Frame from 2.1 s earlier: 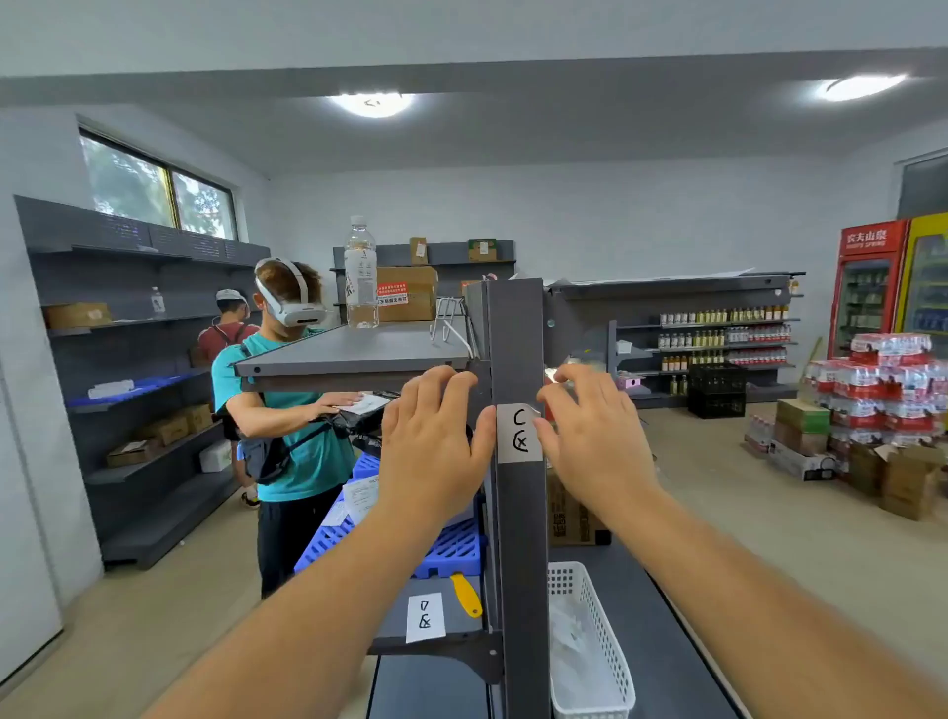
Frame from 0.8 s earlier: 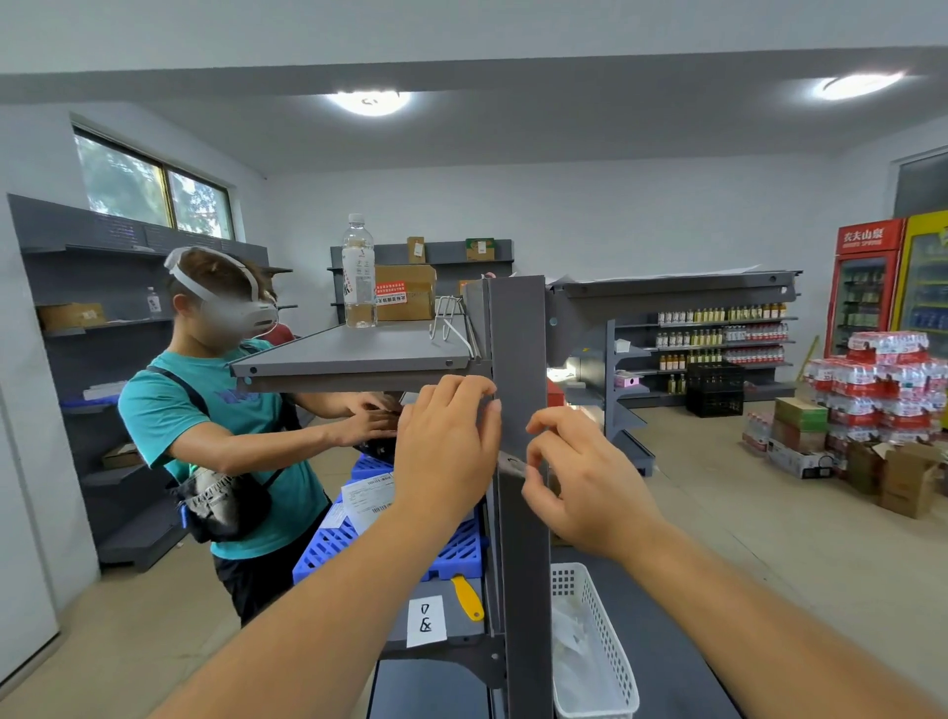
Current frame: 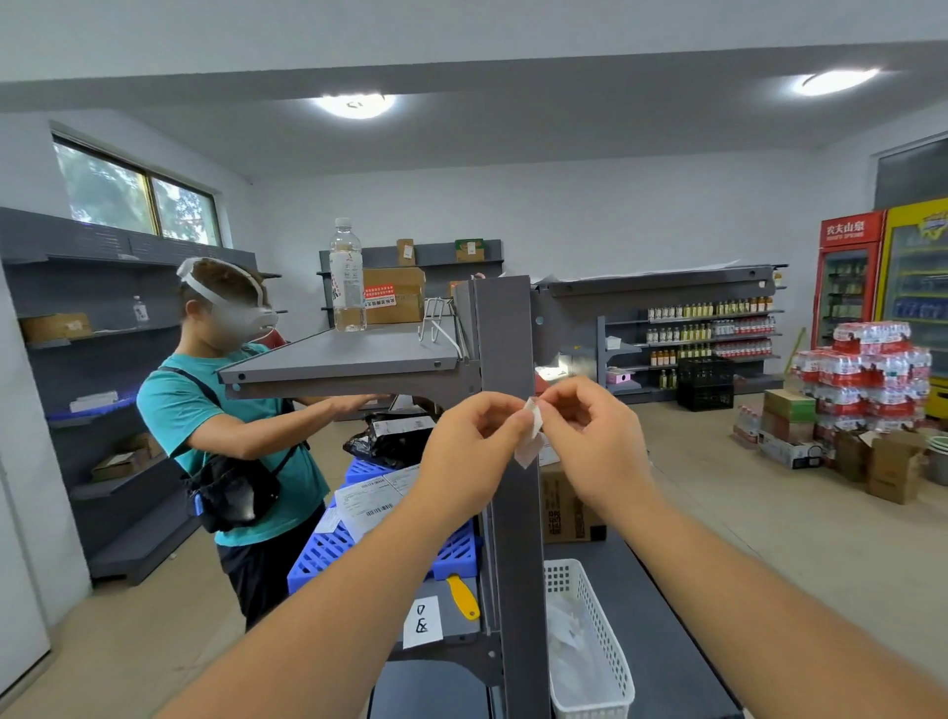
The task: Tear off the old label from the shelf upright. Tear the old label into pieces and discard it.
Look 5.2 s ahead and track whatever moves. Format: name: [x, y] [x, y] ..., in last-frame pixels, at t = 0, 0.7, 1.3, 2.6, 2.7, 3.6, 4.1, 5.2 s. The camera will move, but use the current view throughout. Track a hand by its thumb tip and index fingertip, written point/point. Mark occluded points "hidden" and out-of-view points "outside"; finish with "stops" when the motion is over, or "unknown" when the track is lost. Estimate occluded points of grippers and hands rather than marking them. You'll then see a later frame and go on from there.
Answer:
white paper label marked C区: [529, 434] [530, 430] [528, 421] [585, 481] [583, 499] hidden hidden hidden
white paper label marked D区: [422, 621] [422, 621] [422, 621] [422, 621] [422, 621] [422, 621] [430, 610] [477, 483]
left hand: [527, 409]/[532, 405] [522, 417]/[533, 416] [515, 412]/[518, 410] [472, 447]/[481, 436] [455, 457]/[469, 445] [433, 555]/[441, 545] [441, 642]/[439, 623] [469, 479]/[471, 482]
right hand: [540, 402]/[536, 405] [532, 415]/[527, 413] [530, 412]/[521, 414] [588, 481]/[587, 476] [587, 502]/[585, 498] [576, 522]/[563, 529] [573, 511]/[559, 512] [498, 460]/[492, 494]

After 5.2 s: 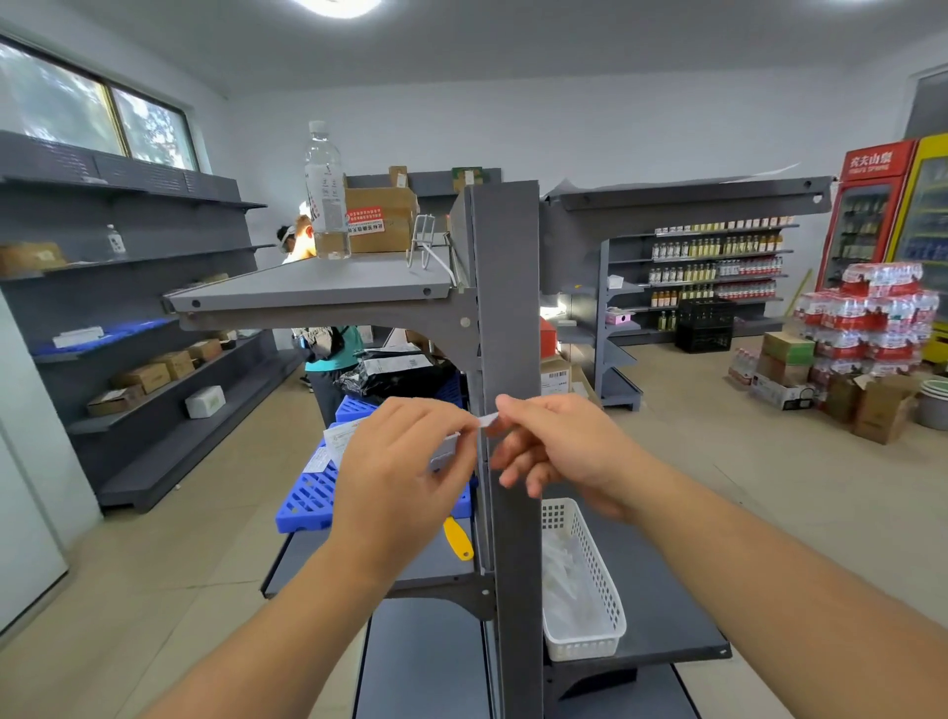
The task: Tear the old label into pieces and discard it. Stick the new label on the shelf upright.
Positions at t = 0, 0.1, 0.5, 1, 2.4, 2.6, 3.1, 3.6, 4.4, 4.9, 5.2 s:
white paper label marked D区: [471, 428] [487, 418] [486, 422] [484, 434] [491, 439] [501, 430] [499, 438] [494, 411] [489, 398] [454, 420] [444, 424]
translucent label backing paper: hidden hidden hidden hidden hidden hidden hidden [508, 418] [583, 435] [565, 519] [571, 530]
left hand: [462, 423]/[464, 426] [479, 427]/[478, 428] [476, 389]/[471, 373] [479, 396]/[490, 402] [495, 411]/[500, 415] [507, 413]/[512, 406] [500, 409]/[508, 413] [462, 402]/[482, 410] [440, 390]/[460, 392] [405, 412]/[423, 415] [398, 415]/[417, 419]
right hand: [496, 401]/[488, 438] [495, 400]/[490, 431] [497, 404]/[494, 417] [525, 391]/[516, 404] [518, 401]/[505, 415] [512, 399]/[503, 419] [503, 400]/[500, 413] [526, 396]/[519, 408] [609, 437]/[615, 458] [583, 524]/[589, 526] [570, 506]/[584, 521]

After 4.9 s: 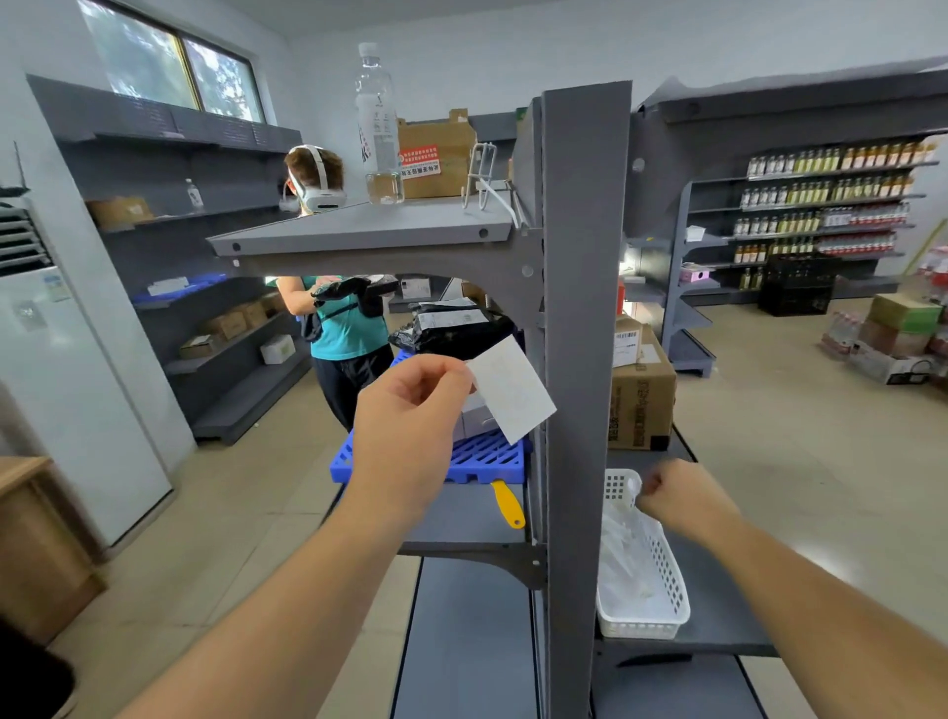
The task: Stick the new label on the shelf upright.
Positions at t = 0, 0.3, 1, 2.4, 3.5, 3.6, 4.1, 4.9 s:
white paper label marked D区: [511, 388] [499, 393] [516, 394] [553, 350] [582, 311] stops
translucent label backing paper: [630, 497] [636, 509] [663, 550] hidden hidden hidden hidden hidden
left hand: [455, 373]/[475, 378] [448, 376]/[468, 383] [466, 375]/[486, 385] [540, 339]/[555, 345] [555, 301]/[556, 317] [555, 299]/[556, 316] [557, 298]/[558, 315] [555, 298]/[554, 323]
right hand: [649, 504]/[657, 507] [635, 483]/[651, 500] [640, 477]/[646, 485] [588, 352]/[596, 370] [610, 305]/[610, 317] [609, 304]/[609, 319] stops

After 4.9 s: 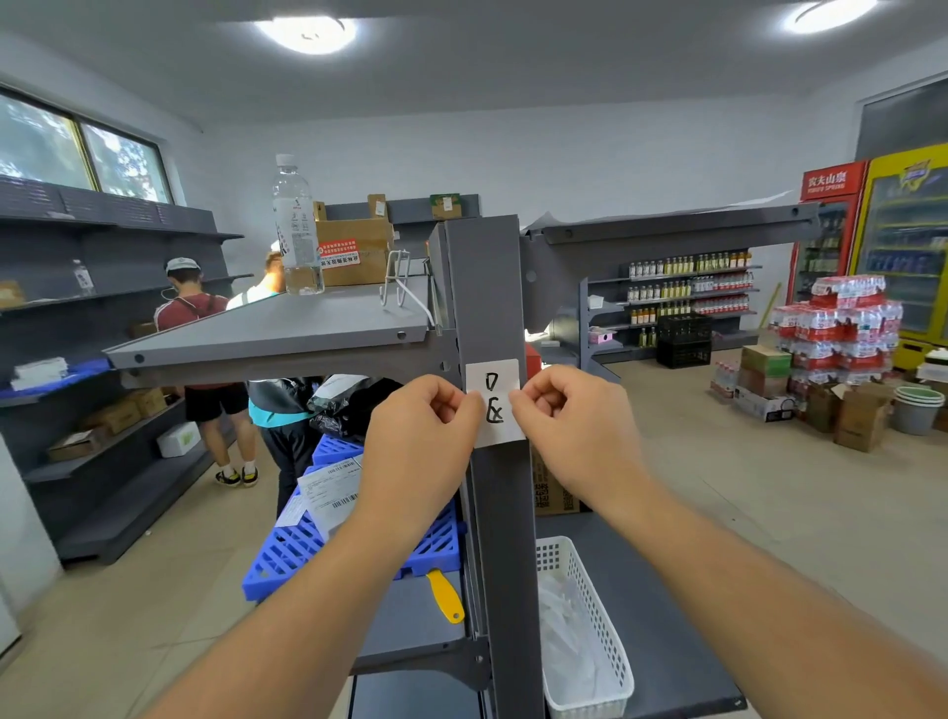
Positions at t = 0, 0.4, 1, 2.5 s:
left hand: [470, 391]/[472, 414] [476, 395]/[463, 421] [483, 357]/[455, 414] [482, 354]/[458, 391]
right hand: [518, 392]/[524, 412] [517, 393]/[531, 414] [509, 360]/[525, 369] [517, 353]/[527, 376]

